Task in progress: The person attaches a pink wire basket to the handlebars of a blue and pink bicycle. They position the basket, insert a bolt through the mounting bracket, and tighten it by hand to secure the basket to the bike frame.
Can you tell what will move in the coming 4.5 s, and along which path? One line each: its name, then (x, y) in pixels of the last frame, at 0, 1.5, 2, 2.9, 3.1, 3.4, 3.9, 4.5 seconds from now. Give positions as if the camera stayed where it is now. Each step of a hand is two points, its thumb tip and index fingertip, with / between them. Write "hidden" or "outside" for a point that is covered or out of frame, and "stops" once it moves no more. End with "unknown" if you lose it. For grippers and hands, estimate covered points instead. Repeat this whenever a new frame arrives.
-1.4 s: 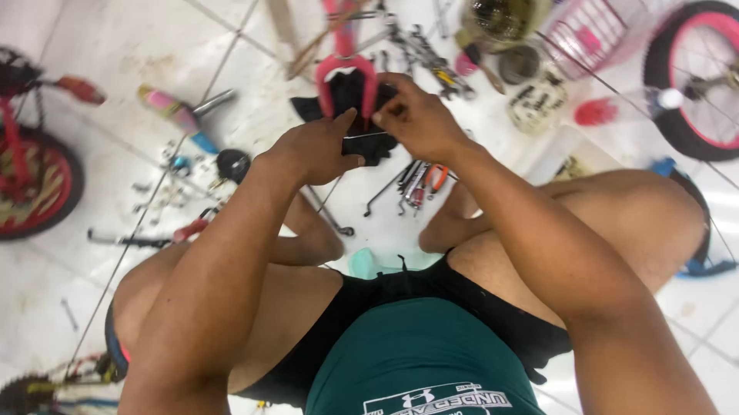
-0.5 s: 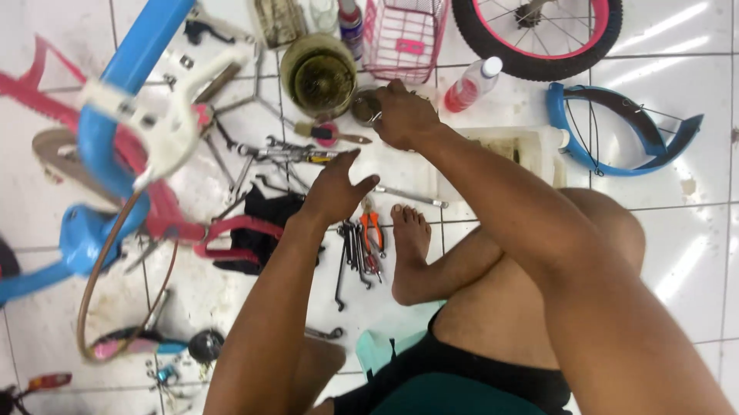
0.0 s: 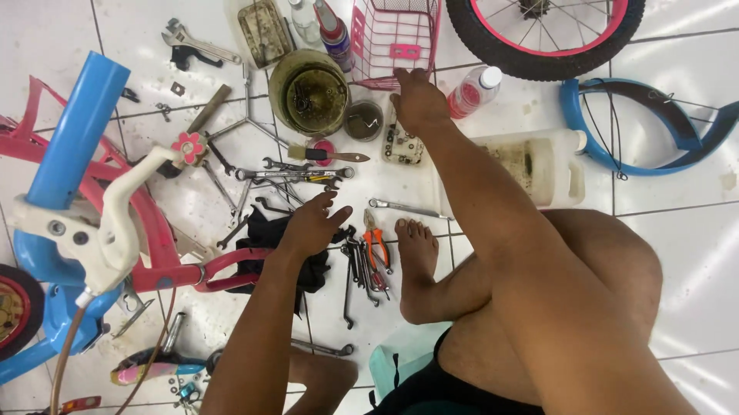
pink wire basket: (395, 41) (329, 318) (288, 343) (260, 306) (242, 304) (242, 300) (236, 303) (226, 312)
left hand: (349, 209)/(335, 193) outside/(238, 400) outside/(213, 401) outside/(141, 377) outside/(127, 370) (122, 409)/(144, 363) outside/(129, 362) outside/(109, 375)
right hand: (394, 94)/(398, 73) (302, 397)/(323, 402) outside (216, 299)/(239, 310) (196, 293)/(227, 298) (206, 284)/(231, 293) (211, 285)/(215, 289) (213, 285)/(210, 283)

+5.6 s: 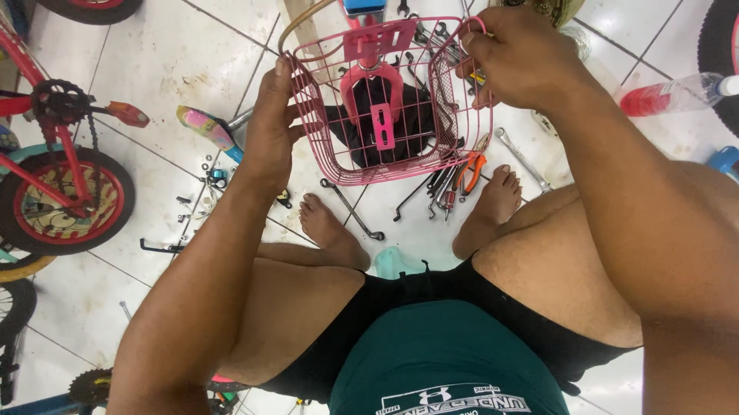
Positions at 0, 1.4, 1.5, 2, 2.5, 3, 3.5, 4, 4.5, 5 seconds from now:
pink wire basket: (389, 101) (375, 171) (373, 174) (373, 161) stops
pink-rimmed wheel with blue tire lettering: hidden hidden hidden (224, 325) (224, 325) (213, 329) (225, 352) stops
black kickstand: (162, 247) (162, 247) (162, 247) (162, 247) (162, 247) (162, 247) (162, 247) (161, 259) (152, 272) (152, 272)
left hand: (278, 64)/(309, 59) (280, 141)/(258, 110) (264, 151)/(248, 121) (291, 197)/(289, 187) (255, 221)/(254, 221) (213, 267)/(209, 259) (250, 286)/(236, 283) (202, 256)/(190, 249) (223, 249)/(216, 245) (234, 248)/(235, 244)
right hand: (472, 38)/(463, 50) (414, 129)/(419, 141) (410, 138)/(414, 145) (331, 174)/(321, 164) (272, 219)/(252, 213) (246, 253)/(222, 249) (241, 263)/(222, 262) (237, 260)/(216, 256) (236, 258)/(221, 254) (245, 256)/(235, 253)

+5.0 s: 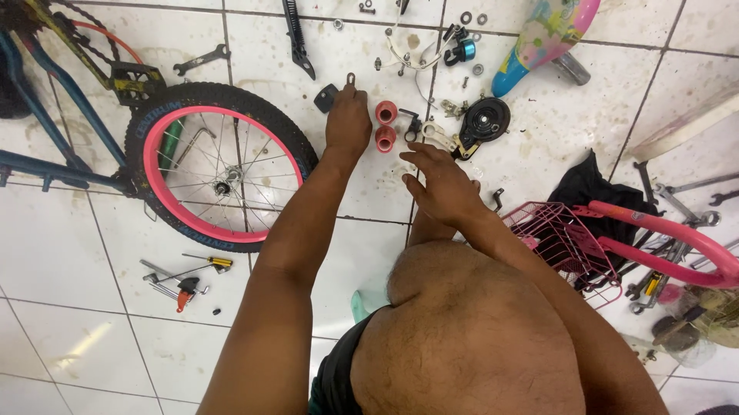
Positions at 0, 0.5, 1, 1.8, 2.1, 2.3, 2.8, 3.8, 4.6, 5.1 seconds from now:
flat slotted metal plate: (350, 83) (341, 88) (342, 99) (353, 111) (367, 140) (368, 141) (364, 140) hidden hidden hidden
small metal bolt with nut: hidden hidden hidden (442, 169) (436, 172) (436, 173) (484, 192) hidden hidden (613, 293)
left hand: (360, 105)/(362, 100) (351, 110)/(352, 105) (358, 126)/(354, 116) (362, 132)/(356, 119) (359, 149)/(355, 133) (364, 144)/(361, 135) (362, 148)/(357, 146) (672, 312)/(654, 302) (638, 303)/(633, 298) (651, 310)/(654, 312)
right hand: (409, 177)/(400, 156) (421, 166)/(417, 151) (428, 150)/(417, 145) (435, 146)/(423, 158) (427, 149)/(416, 159) (427, 152)/(417, 162) (487, 168)/(471, 176) (679, 332)/(667, 334) (611, 297)/(614, 288) (614, 300)/(621, 289)

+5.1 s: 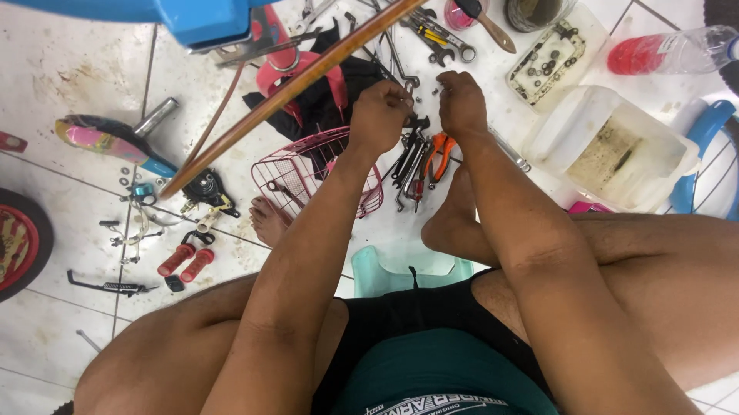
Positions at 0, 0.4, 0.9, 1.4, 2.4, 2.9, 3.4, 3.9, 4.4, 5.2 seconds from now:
flat slotted metal plate: hidden hidden hidden hidden hidden (309, 235) (312, 249) (312, 257) (310, 250) (317, 255)
small metal bolt with nut: (440, 89) (447, 84) (388, 115) (326, 302) (322, 288) (336, 249) (335, 258) (335, 272) (334, 267) (343, 267)
left hand: (406, 105)/(408, 103) (399, 104)/(397, 100) (358, 150)/(371, 137) (288, 308)/(324, 290) (318, 294)/(324, 289) (346, 268)/(335, 243) (330, 271)/(331, 257) (326, 282)/(329, 275) (330, 281)/(330, 273) (338, 288)/(331, 279)
right hand: (448, 91)/(440, 77) (452, 89)/(449, 79) (398, 126)/(381, 113) (330, 310)/(324, 281) (331, 293)/(320, 278) (350, 252)/(342, 233) (348, 252)/(338, 229) (344, 261)/(337, 241) (348, 270)/(335, 232) (348, 246)/(337, 234)

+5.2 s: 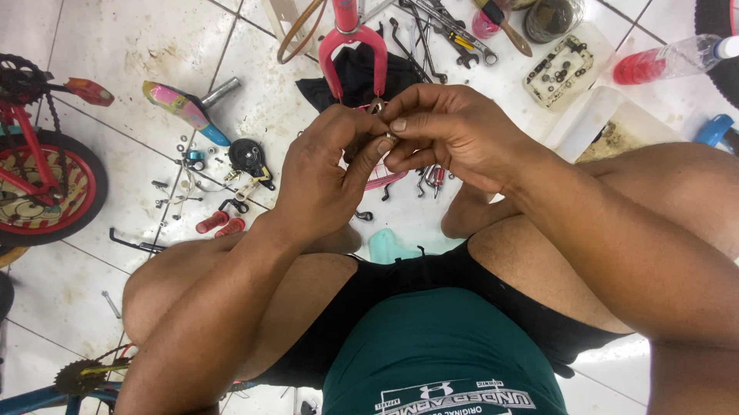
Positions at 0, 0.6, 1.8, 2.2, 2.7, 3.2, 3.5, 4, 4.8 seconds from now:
flat slotted metal plate: (376, 108) (376, 108) (375, 104) (377, 108) (381, 115) (384, 121) (384, 118) stops
left hand: (388, 141)/(384, 132) (389, 138)/(385, 130) (383, 131)/(383, 121) (381, 131)/(382, 124) (364, 121)/(376, 135) (367, 105)/(382, 138) (369, 106)/(380, 144) (371, 105)/(377, 144) (362, 108)/(368, 111)
right hand: (394, 125)/(386, 119) (394, 131)/(390, 112) (399, 124)/(389, 125) (397, 131)/(396, 107) (380, 144)/(387, 124) (395, 124)/(395, 110) (431, 84)/(421, 84) (376, 128)/(374, 120) (404, 104)/(402, 109)

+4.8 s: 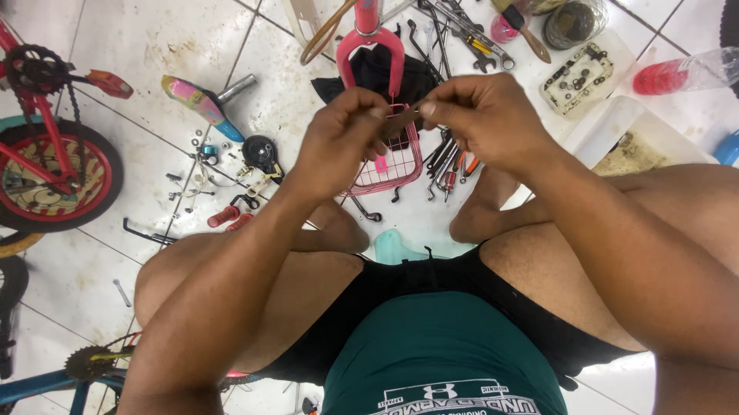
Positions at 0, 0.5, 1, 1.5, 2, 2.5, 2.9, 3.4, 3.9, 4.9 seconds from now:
pink wire basket: (379, 156) (380, 151) (386, 160) (416, 179) (437, 186) (435, 197) (417, 256) (425, 262) (419, 252) (416, 251)
flat slotted metal plate: (401, 119) (416, 100) (420, 103) (412, 121) (386, 147) (389, 141) (397, 181) (395, 188) (400, 186) (405, 182)
left hand: (380, 111)/(386, 114) (353, 130)/(341, 112) (357, 132)/(360, 132) (359, 132)/(362, 125) (371, 132)/(376, 146) (386, 154)/(386, 149) (397, 191)/(391, 194) (387, 210)/(399, 193) (380, 194)/(391, 192) (399, 191)/(402, 183)
right hand: (422, 109)/(420, 113) (437, 91)/(434, 96) (438, 97)/(437, 98) (440, 116)/(431, 114) (410, 132)/(400, 129) (404, 134)/(403, 133) (412, 175)/(418, 150) (417, 187)/(422, 192) (424, 190)/(425, 187) (425, 183)/(428, 185)

